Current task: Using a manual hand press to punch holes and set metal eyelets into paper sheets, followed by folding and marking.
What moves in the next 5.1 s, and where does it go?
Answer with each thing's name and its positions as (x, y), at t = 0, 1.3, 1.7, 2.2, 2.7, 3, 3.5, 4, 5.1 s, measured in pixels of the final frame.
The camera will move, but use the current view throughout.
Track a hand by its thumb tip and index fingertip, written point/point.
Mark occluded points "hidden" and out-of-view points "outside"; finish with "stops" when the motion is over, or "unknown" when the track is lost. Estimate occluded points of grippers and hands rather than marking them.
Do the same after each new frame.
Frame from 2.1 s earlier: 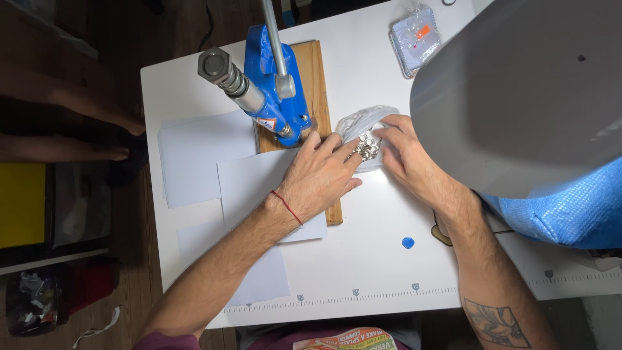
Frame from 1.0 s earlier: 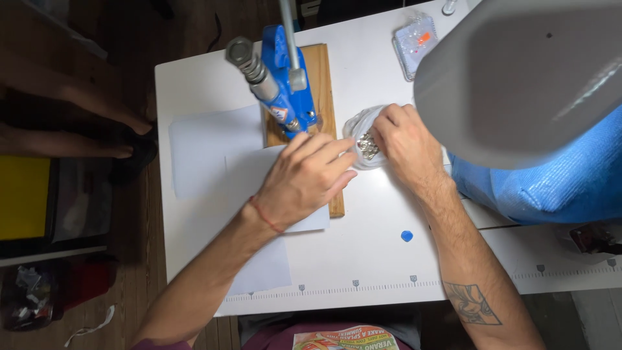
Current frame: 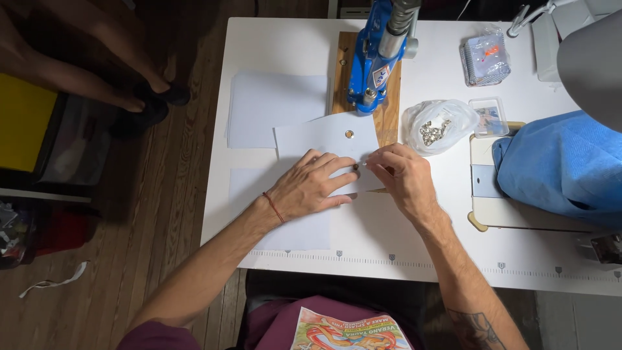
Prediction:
white sheet with eyelets: (326, 154) (329, 153) (326, 156) (341, 178) (346, 191) (353, 200) (360, 207) (357, 155) (363, 136)
small metal eyelet: (363, 164) (357, 166) (362, 171) (368, 176) (375, 181) (383, 186) (386, 196) (366, 123) hidden
left hand: (352, 201)/(356, 177) (352, 178)/(349, 172) (355, 173)/(352, 171) (371, 185)/(367, 184) (371, 182)/(368, 179) (380, 188)/(377, 183) (384, 193)/(388, 179) (363, 123)/(363, 102) (369, 99)/(367, 92)
right hand: (373, 164)/(368, 163) (364, 168)/(377, 147) (366, 178)/(389, 160) (381, 202)/(408, 187) (391, 185)/(396, 183) (391, 199)/(404, 189) (390, 199)/(398, 189) (370, 120)/(380, 108) (389, 80)/(399, 63)

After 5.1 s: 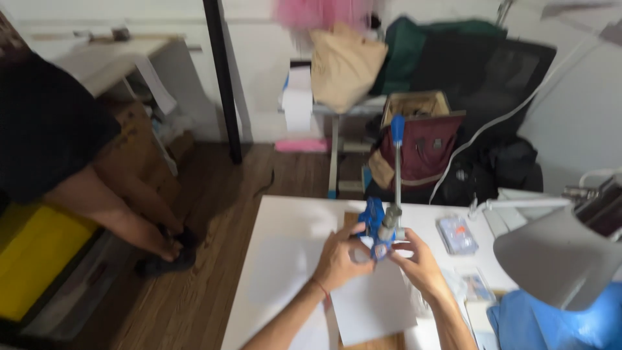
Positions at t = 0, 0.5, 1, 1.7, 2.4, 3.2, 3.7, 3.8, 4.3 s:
white sheet with eyelets: (371, 297) (380, 274) (367, 295) (371, 299) (368, 284) (368, 284) (376, 301) (375, 310) (371, 326)
press lever with blue grip: (398, 163) (398, 165) (421, 191) (430, 237) (420, 240) (440, 244) (403, 188) stops
small metal eyelet: hidden hidden hidden hidden hidden hidden (377, 267) (376, 275) (391, 342)
left hand: (374, 264)/(371, 258) (372, 267)/(369, 261) (372, 267)/(367, 261) (374, 266)/(368, 263) (489, 270)/(485, 256) (368, 232)/(369, 211) (371, 256)/(370, 248) (371, 265)/(371, 259) outside
right hand: (388, 249)/(394, 236) (399, 107)/(391, 113) (435, 123)/(428, 150) (458, 218)/(443, 244) (534, 327)/(538, 247) (467, 254)/(460, 240) (408, 250)/(414, 230) (393, 286)/(401, 258) (402, 323)/(411, 303)

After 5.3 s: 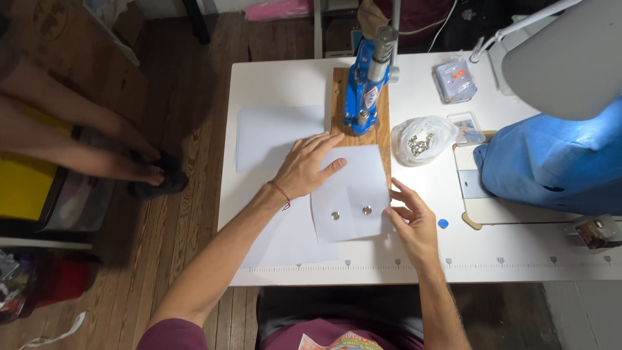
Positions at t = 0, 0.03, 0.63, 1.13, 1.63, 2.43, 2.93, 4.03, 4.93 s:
white sheet with eyelets: (350, 192) (351, 195) (341, 228) (278, 81) (280, 88) (276, 92) stops
plain white sheet: (290, 238) (290, 238) (290, 238) (290, 238) (290, 238) (275, 248) (270, 236) (277, 221) (272, 222)
small metal eyelet: (366, 210) (368, 211) (362, 224) (294, 72) (297, 68) hidden hidden hidden hidden
left hand: (344, 161)/(344, 136) (347, 160)/(347, 134) (319, 212)/(348, 176) (250, 81)/(249, 69) (259, 92)/(239, 68) (269, 293)/(282, 269) (270, 238)/(269, 221) (287, 234)/(285, 210) (289, 247)/(300, 229)
right hand: (385, 210)/(393, 179) (385, 210)/(392, 180) (382, 204)/(370, 192) (336, 196)/(335, 169) (360, 237)/(355, 224) (320, 289)/(317, 270) (320, 237)/(326, 236) (323, 244)/(312, 235) (315, 245)/(326, 245)

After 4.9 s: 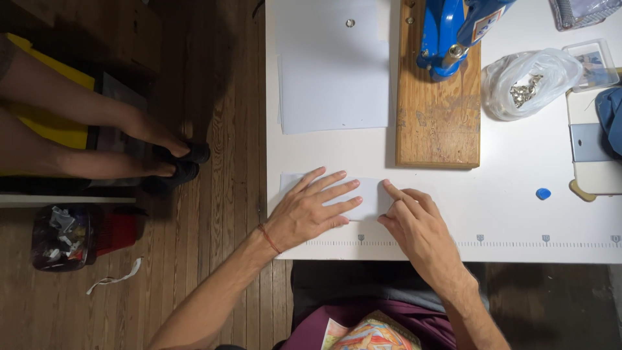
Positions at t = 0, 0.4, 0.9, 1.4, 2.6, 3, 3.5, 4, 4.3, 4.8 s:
plain white sheet: (335, 197) (336, 201) (305, 216) (285, 212) (288, 209) (290, 211) stops
small blue marking chalk: (543, 193) (543, 193) (538, 196) (460, 215) (318, 236) (311, 232) (311, 230) (314, 230) (306, 231) (336, 232)
left hand: (349, 221)/(362, 201) (342, 218)/(359, 204) (303, 220)/(339, 224) (293, 231)/(321, 231) (294, 232)/(327, 226) (297, 229)/(329, 222) (299, 229)/(332, 222) stops
right hand: (380, 220)/(394, 221) (425, 218)/(425, 212) (545, 201)/(544, 187) (458, 216)/(467, 210) (324, 243)/(322, 234) (318, 238)/(315, 234) (318, 234)/(315, 232) (321, 236)/(319, 237) (314, 235)/(311, 241) (340, 235)/(343, 231)

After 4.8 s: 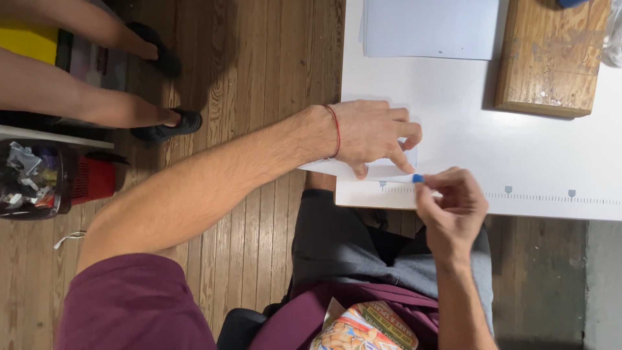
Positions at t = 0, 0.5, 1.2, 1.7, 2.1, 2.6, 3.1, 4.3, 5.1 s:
plain white sheet: (358, 156) (359, 152) (384, 138) (412, 113) (427, 111) stops
small blue marking chalk: (418, 179) (430, 194) (437, 195) (481, 176) (454, 149) (445, 152) (443, 150) (447, 151) (410, 153)
left hand: (358, 176)/(407, 172) (357, 176)/(401, 167) (343, 142)/(338, 124) (419, 70)/(432, 31) (422, 179)/(437, 112) (417, 185)/(434, 106) (421, 183)/(435, 106) (419, 185)/(436, 106) (413, 179)/(415, 108)
right hand: (418, 183)/(426, 179) (431, 196)/(426, 191) (439, 200)/(432, 193) (484, 182)/(480, 171) (459, 152)/(459, 149) (449, 154)/(446, 151) (449, 149)/(446, 148) (455, 153)/(452, 148) (415, 148)/(412, 148)

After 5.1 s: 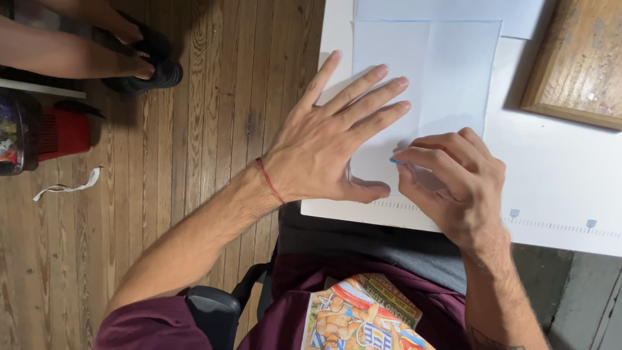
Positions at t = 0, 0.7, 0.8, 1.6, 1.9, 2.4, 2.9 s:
small blue marking chalk: (396, 160) (385, 155) (385, 155) (384, 155) (385, 155) (540, 169) (532, 173)
left hand: (395, 194)/(410, 103) (397, 195)/(408, 102) (396, 195)/(408, 102) (397, 195)/(411, 103) (390, 195)/(412, 104) (377, 203)/(376, 89) (374, 204)/(382, 97)
right hand: (404, 154)/(399, 156) (398, 144)/(390, 153) (401, 145)/(389, 153) (398, 146)/(387, 153) (399, 149)/(394, 153) (542, 165)/(547, 167) (552, 183)/(579, 174)

